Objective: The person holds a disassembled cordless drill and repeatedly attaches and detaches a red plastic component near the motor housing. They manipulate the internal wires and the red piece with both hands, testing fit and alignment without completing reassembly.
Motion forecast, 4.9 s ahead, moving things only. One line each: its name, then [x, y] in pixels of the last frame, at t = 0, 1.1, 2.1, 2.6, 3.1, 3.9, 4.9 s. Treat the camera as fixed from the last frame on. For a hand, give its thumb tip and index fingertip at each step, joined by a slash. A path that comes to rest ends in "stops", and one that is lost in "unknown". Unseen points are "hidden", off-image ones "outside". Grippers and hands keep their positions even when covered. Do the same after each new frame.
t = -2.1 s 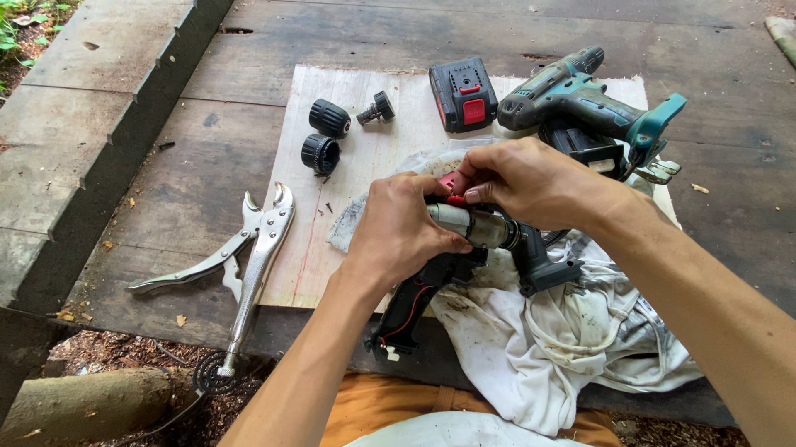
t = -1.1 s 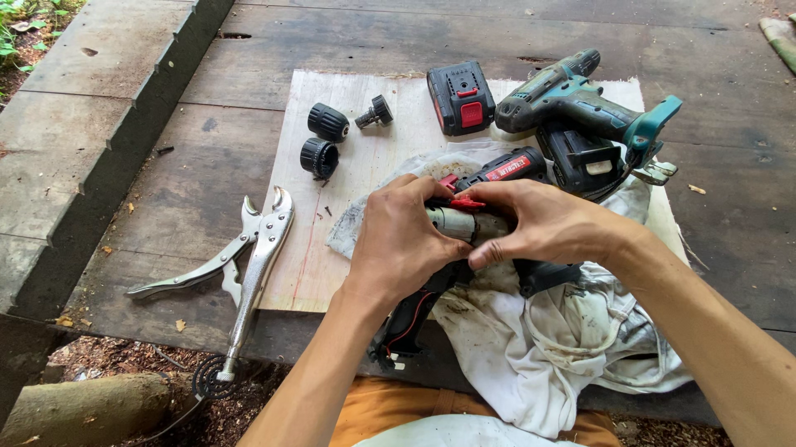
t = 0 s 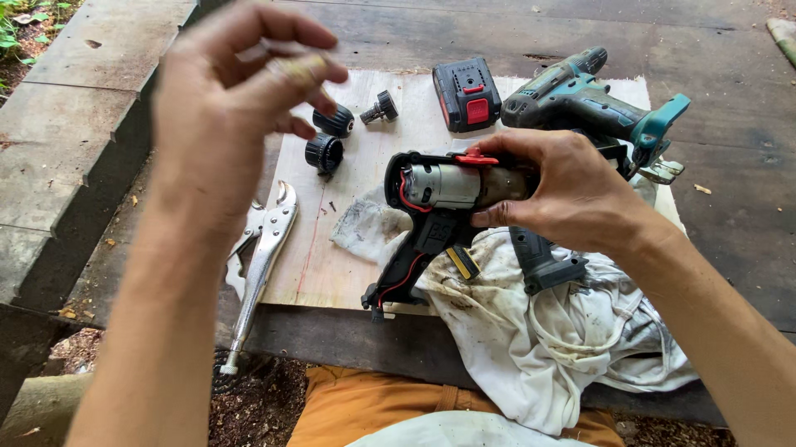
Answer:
open drill body with exposed motor: [435, 223] [459, 243] [462, 253] [464, 252] stops
red plastic slider with wire clip: [475, 158] [481, 178] stops
left hand: [320, 59]/[326, 46] [462, 179]/[479, 191] [462, 189]/[478, 196] [469, 191]/[478, 170] [482, 197]/[485, 181] stops
right hand: [475, 234]/[460, 161] [486, 244]/[462, 166] [493, 185]/[491, 165] [500, 182]/[495, 176] stops

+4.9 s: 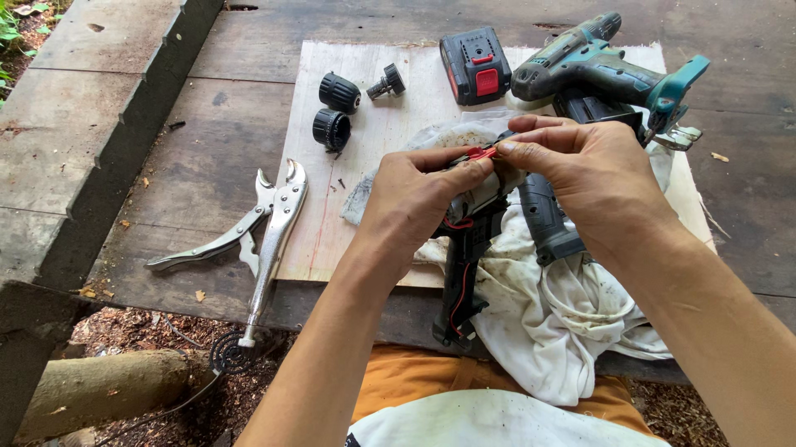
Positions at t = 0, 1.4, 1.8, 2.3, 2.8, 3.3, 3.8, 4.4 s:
open drill body with exposed motor: [473, 221] [429, 204] [434, 212] [417, 206] [419, 205] [434, 209] [428, 203] [390, 190]
red plastic slider with wire clip: [481, 153] [396, 151] [404, 162] [397, 158] [396, 169] [435, 162] [436, 150] [453, 186]
left hand: [487, 165]/[489, 153] [371, 160]/[402, 154] [385, 182]/[418, 160] [373, 174]/[390, 155] [426, 213]/[417, 140] [451, 217]/[456, 159] [449, 202]/[466, 172] [393, 180]/[414, 159]
right hand: [508, 150]/[500, 147] [491, 181]/[482, 172] [474, 176]/[475, 176] [498, 158]/[482, 163] [511, 146]/[493, 154] [465, 147]/[459, 136] [473, 126]/[473, 126] [475, 187]/[485, 180]

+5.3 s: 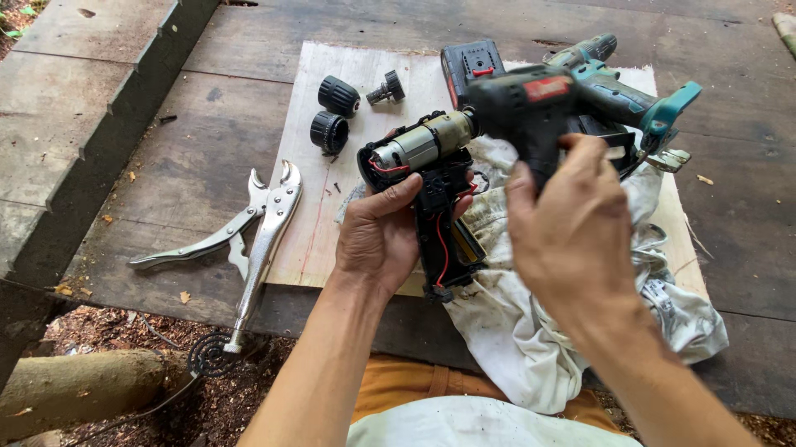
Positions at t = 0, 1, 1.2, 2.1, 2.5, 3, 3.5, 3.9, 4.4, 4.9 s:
open drill body with exposed motor: [429, 183] [394, 170] [420, 171] [421, 148] [414, 143] [422, 146] [418, 144] [418, 132] [405, 122] [413, 113]
black drill housing half with red label: [532, 122] [454, 142] [446, 146] [421, 133] [412, 130] [424, 130] [419, 125] [416, 112] [400, 104] [408, 95]
left hand: [418, 179]/[439, 145] [411, 163]/[439, 150] [416, 157]/[440, 148] [414, 133]/[439, 123] [406, 131]/[427, 122] [419, 138]/[441, 125] [440, 136]/[463, 132] [436, 130]/[464, 116] [427, 121]/[446, 97] [441, 111]/[459, 85]
right hand: [520, 171]/[570, 153] [446, 192]/[495, 150] [440, 197]/[490, 157] [429, 219]/[460, 193] [409, 250]/[464, 204] [439, 217]/[451, 216] [416, 221]/[442, 211] [476, 169]/[461, 173] [437, 209]/[462, 154] [486, 185]/[453, 204]

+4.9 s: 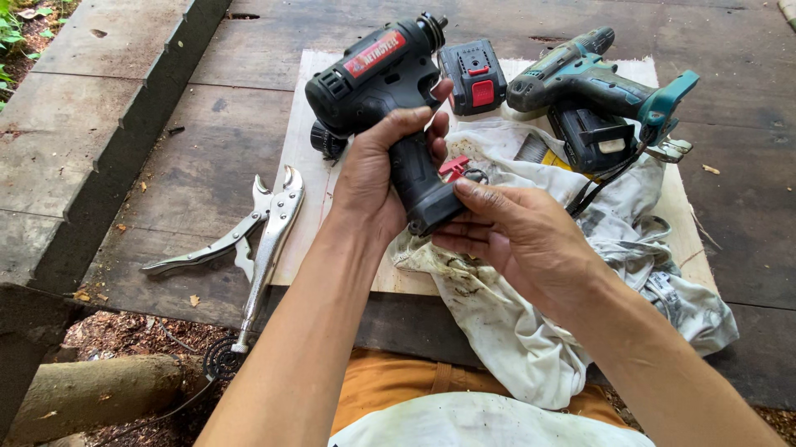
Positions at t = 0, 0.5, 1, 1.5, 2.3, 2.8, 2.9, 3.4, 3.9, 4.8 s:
open drill body with exposed motor: [398, 114] [398, 113] [396, 103] [408, 125] [440, 145] [441, 149] [441, 150] [409, 141] [419, 153] [385, 155]
black drill housing half with red label: [393, 97] [394, 91] [389, 80] [402, 106] [444, 127] [446, 132] [447, 133] [410, 125] [437, 127] [517, 147]
left hand: [425, 111]/[443, 85] [419, 87]/[436, 78] [414, 79]/[427, 68] [432, 127]/[458, 102] [468, 154]/[478, 143] [472, 170]/[473, 139] [473, 172]/[476, 142] [391, 127]/[434, 137] [404, 139]/[439, 134] [373, 145]/[396, 128]
right hand: [472, 182]/[442, 202] [488, 155]/[502, 120] [432, 186]/[441, 175] [504, 134]/[501, 130] [490, 129]/[476, 150] [520, 100]/[509, 116] [517, 100]/[503, 118] [425, 197]/[455, 170] [420, 213]/[470, 171] [496, 202]/[551, 188]

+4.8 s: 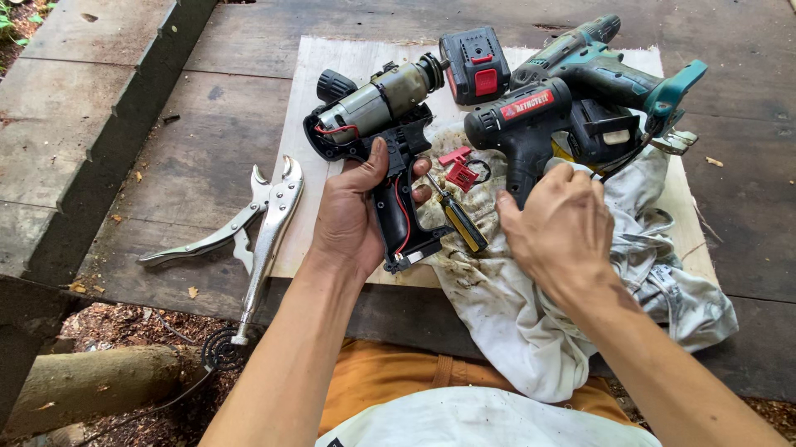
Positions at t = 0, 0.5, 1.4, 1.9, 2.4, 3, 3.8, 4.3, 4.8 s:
open drill body with exposed motor: [389, 147] [388, 156] [420, 157] [435, 154] [453, 160] [456, 160] stops
black drill housing half with red label: [526, 139] [523, 190] stops
long red plastic switch bar: [454, 155] [454, 155] [482, 154] [532, 115] [488, 132] [487, 132] [488, 129] [491, 129] [496, 117]
left hand: [378, 135]/[401, 118] [378, 144]/[403, 129] [413, 140]/[454, 137] [432, 144]/[461, 125] [466, 151]/[488, 135] [463, 146]/[489, 139] [473, 149]/[496, 141] [477, 143]/[494, 132] [478, 140]/[503, 134]
right hand: [501, 196]/[557, 182] [465, 144]/[471, 142] [488, 161]/[482, 157] [529, 113]/[534, 107] [500, 130]/[497, 121] [511, 116]/[506, 103] [504, 124]/[499, 111] [499, 150]/[503, 97] [516, 107]/[512, 92]

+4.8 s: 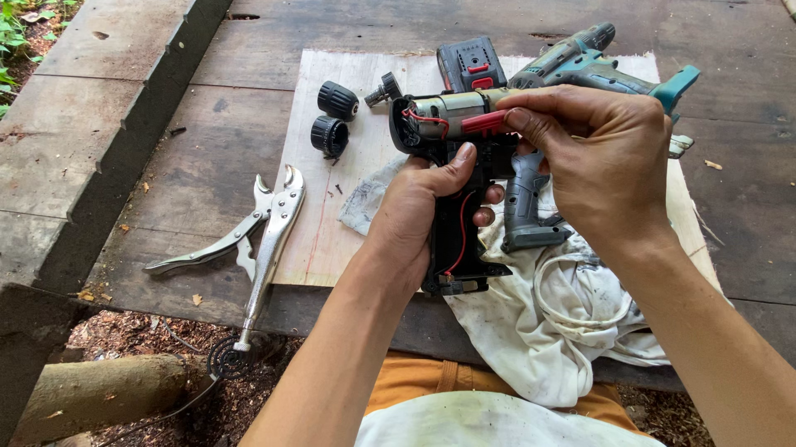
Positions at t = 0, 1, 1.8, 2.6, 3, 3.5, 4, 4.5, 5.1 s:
open drill body with exposed motor: [455, 161] [460, 163] [450, 166] [419, 167] [420, 171] [429, 173] [425, 178] [396, 207] [365, 241]
black drill housing half with red label: [525, 192] [525, 192] [525, 192] [525, 192] [525, 192] [525, 192] [525, 192] [517, 172] [469, 199]
long red plastic switch bar: [485, 122] [484, 143] [470, 140] [431, 141] [430, 146] [446, 153] [432, 153] [407, 184] [377, 223]
left hand: [472, 144]/[497, 139] [491, 161]/[483, 143] [449, 135]/[478, 141] [410, 132]/[439, 145] [414, 136]/[441, 149] [428, 144]/[448, 156] [418, 149]/[438, 155] [392, 181]/[414, 187] [356, 217]/[387, 224]
right hand: [507, 112]/[503, 98] [510, 135]/[503, 127] [503, 122]/[491, 112] [516, 141]/[504, 129] [504, 156]/[493, 144] [464, 170]/[449, 188] [486, 173]/[479, 175] [497, 209]/[550, 197] [473, 229]/[524, 216]

